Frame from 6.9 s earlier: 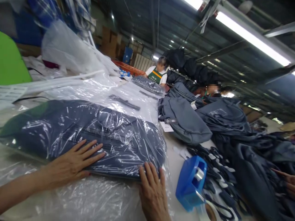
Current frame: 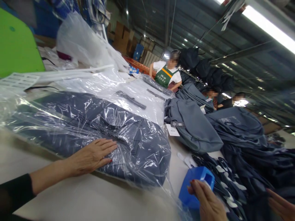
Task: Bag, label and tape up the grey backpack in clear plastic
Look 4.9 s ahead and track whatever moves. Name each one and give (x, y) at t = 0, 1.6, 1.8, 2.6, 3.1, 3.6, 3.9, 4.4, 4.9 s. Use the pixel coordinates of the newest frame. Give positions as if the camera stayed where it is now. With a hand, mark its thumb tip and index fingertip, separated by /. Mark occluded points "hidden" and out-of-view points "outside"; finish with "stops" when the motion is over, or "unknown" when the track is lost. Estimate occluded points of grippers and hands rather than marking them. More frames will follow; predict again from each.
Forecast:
grey backpack in clear plastic bag: (97, 135) (97, 137) (98, 136) (103, 134) (103, 137) (104, 138) (105, 137) stops
left hand: (111, 159)/(118, 148) (110, 159)/(118, 147) (109, 159)/(118, 148) (110, 159)/(118, 147) (110, 159)/(118, 148) (109, 158)/(118, 147) (109, 158)/(118, 144) stops

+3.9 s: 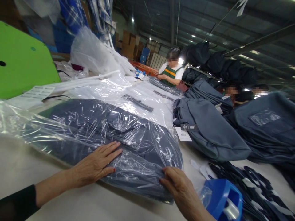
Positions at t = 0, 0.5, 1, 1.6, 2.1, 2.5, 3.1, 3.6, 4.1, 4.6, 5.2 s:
grey backpack in clear plastic bag: (109, 144) (110, 143) (111, 144) (110, 141) (109, 142) (112, 139) (109, 141) (117, 143) stops
left hand: (113, 167)/(122, 151) (113, 167)/(122, 149) (113, 167)/(123, 151) (112, 166)/(123, 152) (114, 165)/(123, 154) (154, 194)/(161, 177) (154, 192)/(160, 176) (155, 192)/(160, 176) (155, 191)/(159, 175) (153, 192)/(161, 176) (155, 193)/(159, 176)
right hand: (162, 179)/(166, 185) (164, 185)/(163, 192) (166, 171)/(170, 179) (165, 170)/(167, 176) (164, 168)/(165, 173) (163, 168)/(165, 172) (180, 163)/(184, 168) outside outside outside outside

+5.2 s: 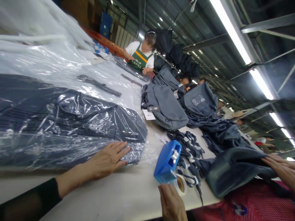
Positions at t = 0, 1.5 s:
grey backpack in clear plastic bag: (65, 126) (58, 125)
strip of clear tape: (164, 184) (132, 143)
right hand: (163, 192)/(155, 192) (133, 143)/(134, 144)

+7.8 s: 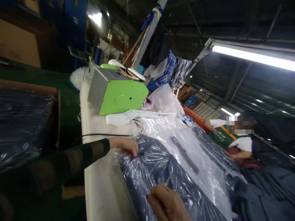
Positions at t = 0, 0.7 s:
grey backpack in clear plastic bag: (164, 181) (146, 164)
right hand: (145, 187)/(149, 200) (136, 156)/(138, 160)

